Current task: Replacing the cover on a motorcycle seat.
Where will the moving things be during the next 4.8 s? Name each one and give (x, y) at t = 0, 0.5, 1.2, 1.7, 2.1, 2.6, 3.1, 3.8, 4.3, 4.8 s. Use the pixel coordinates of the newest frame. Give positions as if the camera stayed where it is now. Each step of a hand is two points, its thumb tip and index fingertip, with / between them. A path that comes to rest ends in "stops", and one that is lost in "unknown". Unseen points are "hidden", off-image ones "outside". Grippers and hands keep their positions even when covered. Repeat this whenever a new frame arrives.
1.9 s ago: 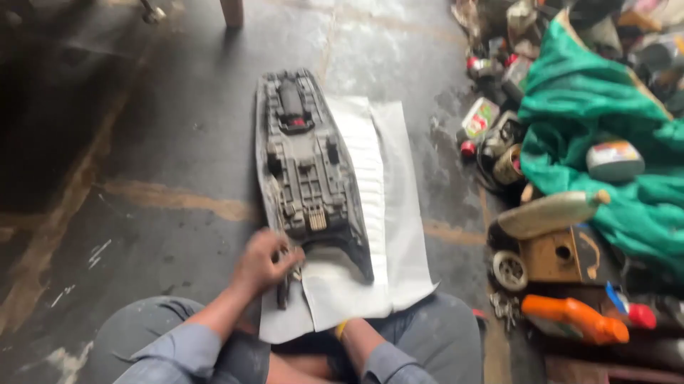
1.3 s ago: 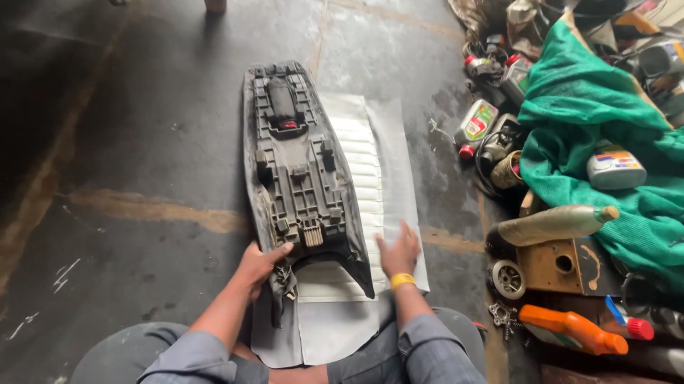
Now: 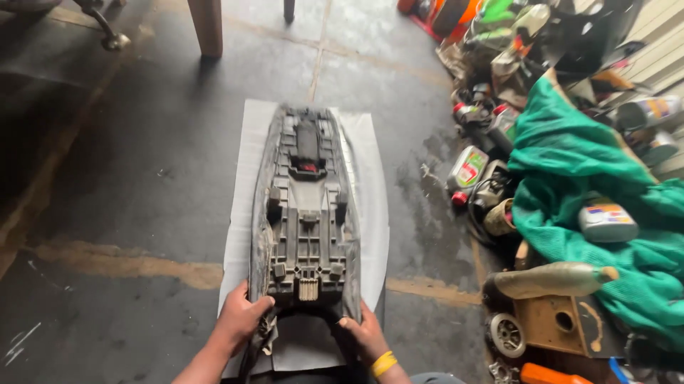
black motorcycle seat: (308, 224) (305, 231) (279, 218) (282, 223) (301, 262) stops
seat cover with white lining: (369, 219) (369, 219) (369, 219) (369, 219) (369, 219) (369, 219) (369, 219) (227, 275) (222, 281) (223, 278)
left hand: (270, 299)/(271, 284) (268, 292)/(262, 285) (260, 274)/(260, 266) (263, 265)/(259, 260) (265, 281)/(243, 257) outside outside outside outside (316, 372)/(317, 359)
right hand: (341, 319)/(342, 291) (344, 316)/(342, 287) (339, 292)/(339, 275) (340, 280)/(341, 263) (379, 300)/(387, 283) (380, 317)/(385, 297) (356, 318)/(354, 315) (352, 334)/(349, 334) (352, 331)/(347, 332) (356, 328)/(351, 329)

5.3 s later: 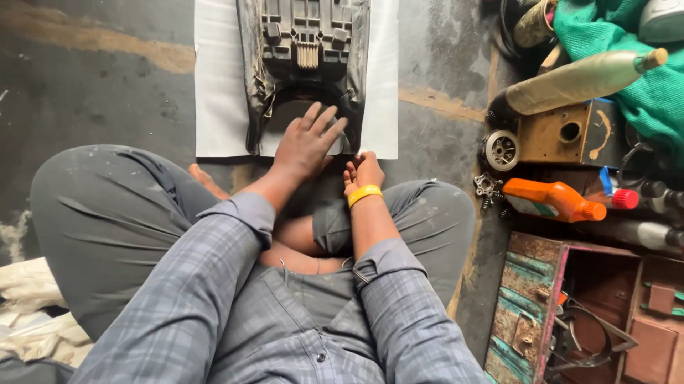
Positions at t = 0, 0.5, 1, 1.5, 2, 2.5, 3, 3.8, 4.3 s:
seat cover with white lining: (219, 75) (216, 76) (220, 59) (221, 65) (218, 33) (218, 33) (218, 33) (218, 77) (213, 72)
left hand: (329, 154)/(338, 124) (349, 142)/(359, 129) (357, 138)/(357, 137) (342, 146)/(352, 138) (284, 154)/(296, 137) (276, 149)/(275, 133) (259, 138)/(262, 112) (240, 170)/(214, 122) (231, 166)/(225, 148)
right hand: (364, 150)/(358, 153) (361, 148)/(355, 150) (385, 143)/(383, 140) (460, 206)/(452, 200) (454, 181)/(452, 170) (445, 193)/(445, 184) (342, 205)/(341, 187) (267, 166)/(273, 161) (268, 168)/(272, 160)

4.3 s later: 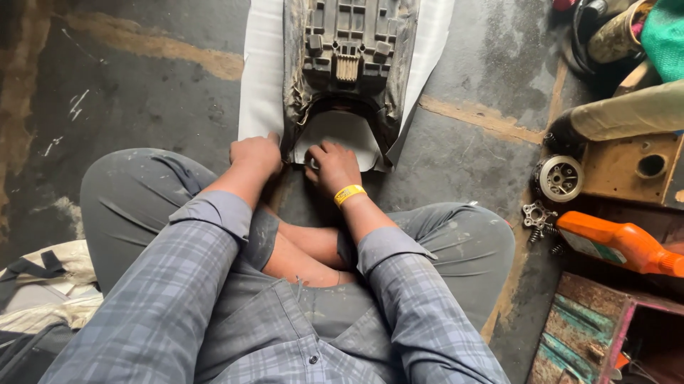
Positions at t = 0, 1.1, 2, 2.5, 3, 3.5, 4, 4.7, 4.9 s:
seat cover with white lining: (263, 69) (258, 74) (265, 69) (259, 72) (257, 72) (252, 72) (270, 76) (273, 86) (272, 90)
left hand: (274, 160)/(271, 142) (276, 155)/(267, 135) (275, 156)/(277, 144) (267, 149)/(270, 146) (271, 153)/(272, 149) (270, 157)/(266, 145) (295, 184)/(286, 161) (379, 173)/(378, 165) (375, 170)/(373, 167)
right hand: (307, 166)/(312, 159) (304, 155)/(302, 144) (303, 163)/(303, 142) (312, 154)/(301, 142) (309, 144)/(302, 137) (297, 134)/(299, 128) (377, 173)/(372, 160) (394, 197)/(389, 170) (389, 188)/(387, 165)

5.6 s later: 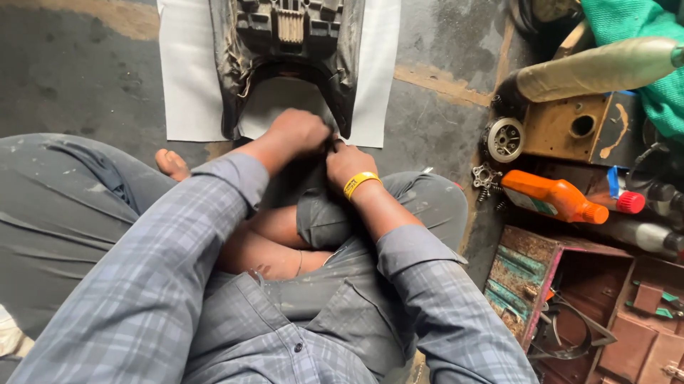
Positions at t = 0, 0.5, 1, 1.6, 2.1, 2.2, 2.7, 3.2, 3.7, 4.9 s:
seat cover with white lining: (189, 66) (191, 60) (191, 58) (188, 59) (191, 55) (189, 57) (185, 48) (181, 18) (183, 47) (185, 43)
left hand: (323, 145)/(319, 138) (320, 126)/(317, 115) (319, 138)/(323, 125) (312, 134)/(323, 124) (320, 131)/(318, 128) (321, 129)/(320, 127) (319, 101)/(318, 100) (282, 123)/(261, 93) (210, 144)/(202, 122) (209, 115)/(211, 113)
right hand: (335, 158)/(333, 144) (337, 155)/(339, 140) (327, 140)/(352, 156) (325, 142)/(338, 168) (325, 141)/(338, 169) (325, 141)/(338, 170) (331, 148)/(339, 167) (329, 144)/(339, 170) (272, 178)/(280, 157) (251, 126)/(261, 122)

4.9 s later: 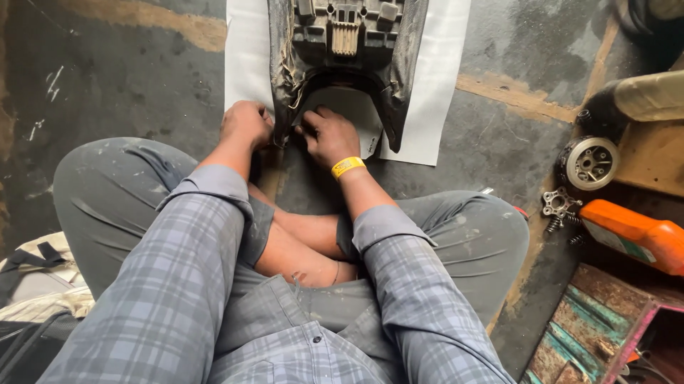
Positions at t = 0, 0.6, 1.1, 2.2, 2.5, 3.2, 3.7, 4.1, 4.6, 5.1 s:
black motorcycle seat: (345, 29) (345, 29) (338, 10) (337, 43) (340, 44) (351, 40) (366, 34) (369, 33) stops
seat cover with white lining: (248, 53) (250, 50) (246, 40) (245, 66) (245, 69) (254, 62) (268, 54) stops
left hand: (266, 118)/(268, 116) (272, 121)/(255, 114) (273, 116)/(259, 109) (288, 155)/(267, 106) (297, 150)/(263, 98) (290, 144)/(269, 95) (299, 138)/(289, 108) (301, 136)/(296, 108) (304, 141)/(296, 115) (303, 142)/(293, 113)
right hand: (298, 130)/(308, 126) (313, 131)/(305, 118) (309, 110)/(300, 108) (345, 156)/(335, 149) (342, 154)/(336, 152) (383, 138)/(382, 135) (560, 240)/(562, 237) (532, 242)/(532, 249) (518, 249)/(531, 243) (510, 250)/(522, 240)

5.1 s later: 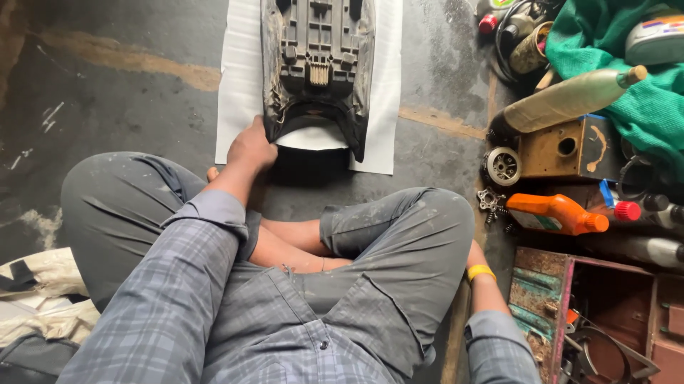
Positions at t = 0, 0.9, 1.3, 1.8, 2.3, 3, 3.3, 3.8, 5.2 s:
black motorcycle seat: (318, 48) (310, 72) (312, 83) (312, 84) (316, 79) (321, 57) (328, 50) (330, 52) (326, 58)
seat cover with white lining: (242, 73) (242, 81) (247, 86) (251, 87) (249, 83) (246, 80) (257, 71) (267, 57) (246, 90)
metal staple gun with red handle: hidden (291, 174) (296, 162) (291, 163) (287, 165) (343, 186) (374, 179) (365, 162) (374, 172)
left hand: (269, 144)/(259, 122) (272, 140)/(267, 120) (272, 139)/(265, 117) (275, 141)/(267, 118) (271, 145)/(269, 122) (327, 141)/(319, 121) (342, 136)/(341, 129) (356, 137)/(354, 136) (269, 186)/(257, 174)
right hand: (451, 240)/(459, 231) (297, 182)/(289, 175) (308, 172)/(297, 157) (304, 171)/(288, 159) (278, 154)/(277, 163) (340, 206)/(354, 183) (369, 201)/(375, 170) (352, 185)/(367, 162) (374, 174)/(378, 169)

